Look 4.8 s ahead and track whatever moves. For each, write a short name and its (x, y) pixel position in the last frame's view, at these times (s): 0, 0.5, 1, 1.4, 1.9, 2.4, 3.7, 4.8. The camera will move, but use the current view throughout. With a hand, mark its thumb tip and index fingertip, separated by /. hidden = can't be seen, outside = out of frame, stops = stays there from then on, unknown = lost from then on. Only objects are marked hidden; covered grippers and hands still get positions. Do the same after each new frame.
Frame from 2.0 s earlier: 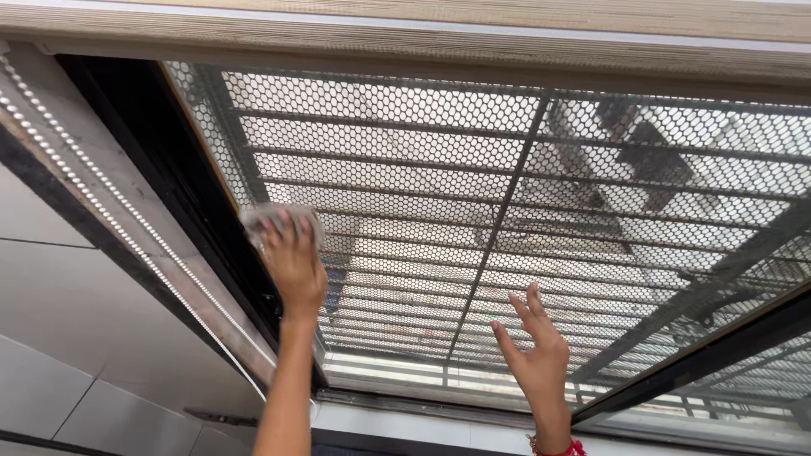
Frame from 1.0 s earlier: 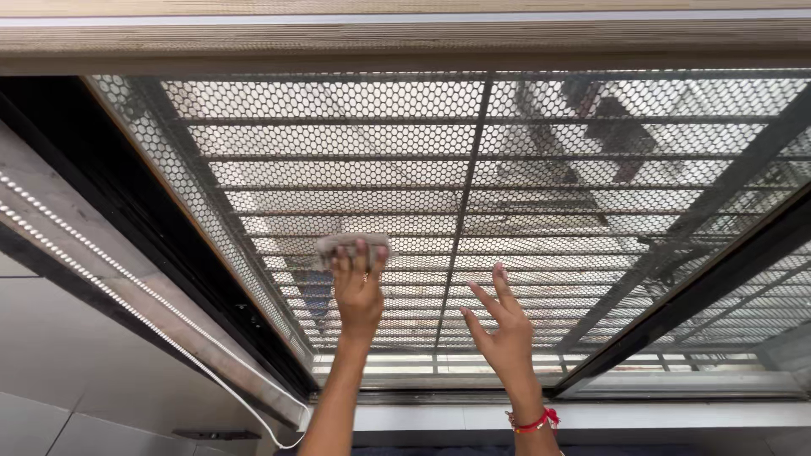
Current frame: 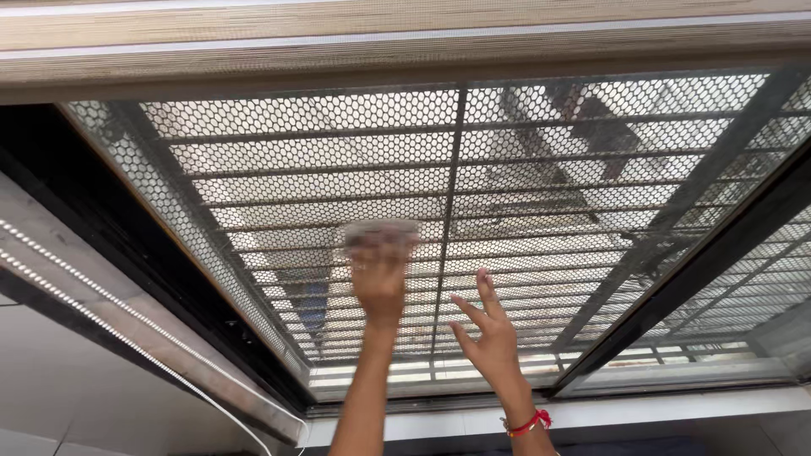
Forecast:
small grey cleaning cloth: (379, 234) (428, 228) (462, 222) (512, 218) (539, 219) (553, 208) (406, 225) (374, 238)
left hand: (387, 246)/(407, 227) (434, 242)/(448, 226) (469, 236)/(489, 221) (525, 237)/(546, 225) (526, 227)/(527, 215) (558, 222)/(566, 198) (429, 242)/(421, 227) (398, 250)/(387, 233)
right hand: (450, 320)/(449, 297) (467, 316)/(467, 292) (577, 243)/(595, 253) (564, 259)/(583, 251) (570, 253)/(591, 253) (582, 253)/(600, 258) (579, 251)/(599, 260) (573, 261)/(596, 263)

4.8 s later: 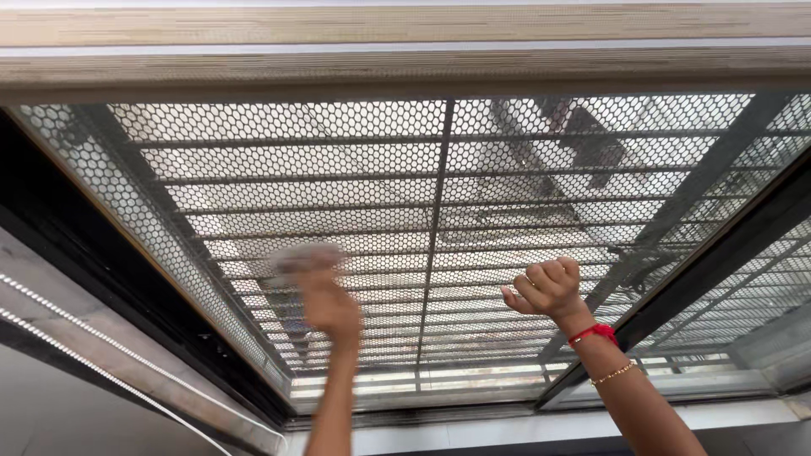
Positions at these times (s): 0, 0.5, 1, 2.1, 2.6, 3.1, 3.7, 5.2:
small grey cleaning cloth: (305, 262) (373, 254) (381, 257) (419, 333) (432, 367) (549, 289) (516, 240) (577, 258)
left hand: (331, 273)/(318, 257) (394, 264)/(378, 245) (409, 270)/(402, 249) (401, 340)/(394, 321) (414, 353)/(415, 345) (403, 356)/(402, 348) (414, 353)/(415, 350) (451, 307)/(461, 255)
right hand: (503, 283)/(527, 285) (505, 288)/(529, 288) (490, 290)/(513, 292) (436, 328)/(442, 301) (438, 349)/(441, 341) (543, 291)/(563, 281) (505, 256)/(504, 245) (574, 260)/(572, 248)

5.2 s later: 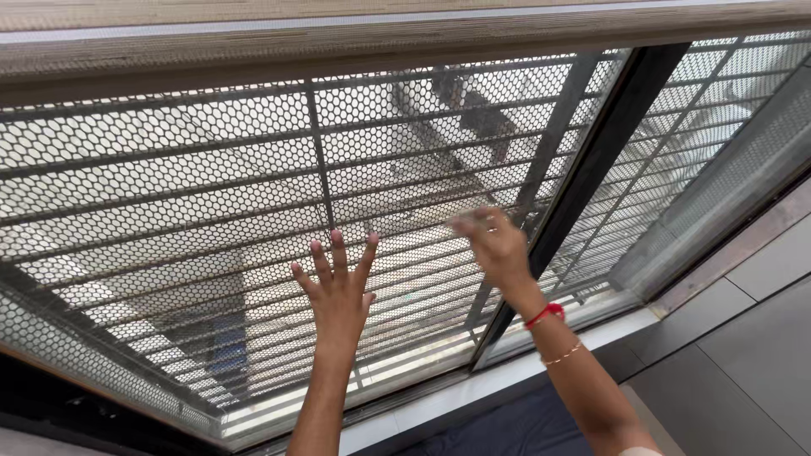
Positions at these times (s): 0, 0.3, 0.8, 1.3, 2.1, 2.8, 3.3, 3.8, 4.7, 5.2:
small grey cleaning cloth: (473, 223) (476, 219) (517, 196) (471, 226) (488, 217) (465, 229) (515, 184) (531, 189) (538, 200) (537, 204)
right hand: (471, 225)/(467, 215) (479, 225)/(472, 212) (512, 200)/(520, 185) (474, 220)/(459, 215) (491, 222)/(474, 211) (475, 237)/(458, 230) (510, 190)/(511, 184) (524, 193)/(517, 178) (539, 219)/(526, 199) (537, 214)/(523, 201)

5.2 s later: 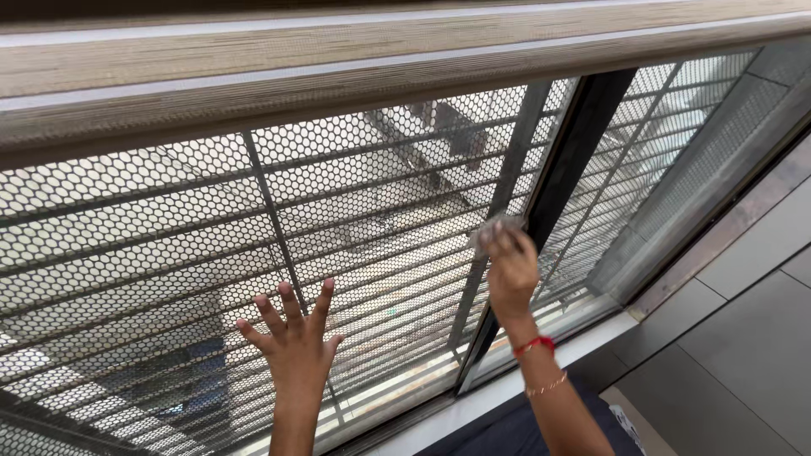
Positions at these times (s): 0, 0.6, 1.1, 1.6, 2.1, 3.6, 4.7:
small grey cleaning cloth: (495, 232) (468, 220) (351, 309) (253, 366) (218, 385) outside (465, 290)
left hand: (349, 334)/(325, 292) (348, 338)/(329, 294) (324, 360)/(281, 334) outside/(137, 443) outside outside (295, 409)/(258, 384)
right hand: (498, 241)/(481, 230) (466, 231)/(467, 218) (358, 318)/(351, 306) (263, 371)/(247, 370) (228, 393)/(197, 395) outside (455, 296)/(455, 287)

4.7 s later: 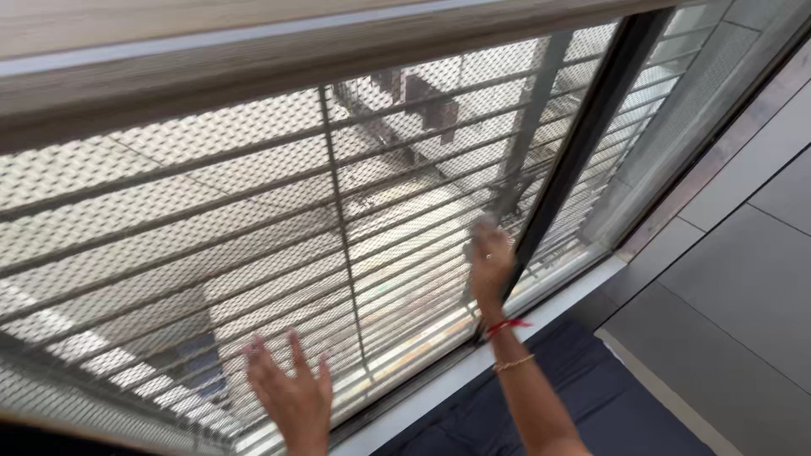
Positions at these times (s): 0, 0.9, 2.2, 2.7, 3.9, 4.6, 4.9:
small grey cleaning cloth: (482, 232) (541, 205) (472, 146) (413, 190) (523, 118) (525, 132) (653, 84)
left hand: (325, 353)/(292, 329) (355, 327)/(308, 290) (404, 265)/(370, 217) (358, 235)/(339, 211) (415, 231)/(389, 183) (512, 198)/(501, 134) (513, 193)/(502, 132)
right hand: (472, 239)/(472, 230) (544, 209)/(546, 192) (465, 159)/(456, 152) (410, 194)/(401, 179) (516, 137)/(521, 103) (538, 157)/(534, 133) (641, 91)/(653, 64)

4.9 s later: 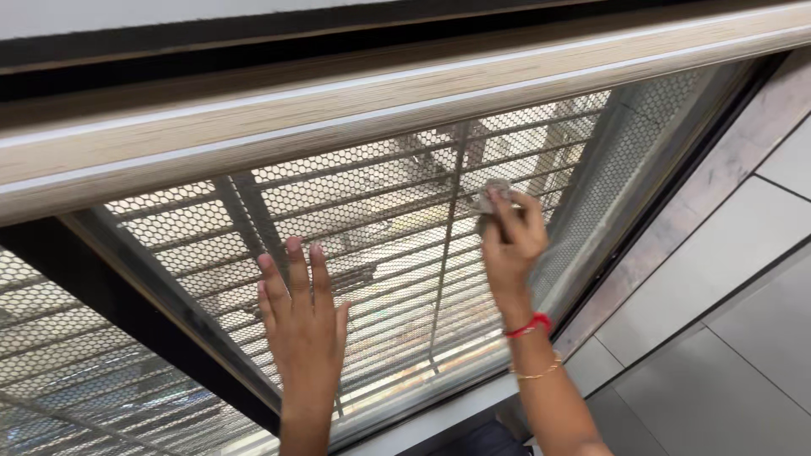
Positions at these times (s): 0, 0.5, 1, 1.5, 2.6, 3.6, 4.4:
small grey cleaning cloth: (494, 205) (592, 164) (654, 145) (690, 125) (681, 139) (585, 178) (506, 198)
left hand: (354, 302)/(317, 249) (423, 281)/(403, 220) (465, 275)/(448, 216) (464, 268)/(445, 208) (464, 272)/(443, 210) (454, 275)/(441, 218) (440, 283)/(403, 246)
right hand: (489, 208)/(485, 188) (584, 174)/(585, 151) (652, 151)/(654, 131) (692, 138)/(693, 114) (684, 143)/(690, 120) (583, 189)/(574, 178) (507, 203)/(506, 193)

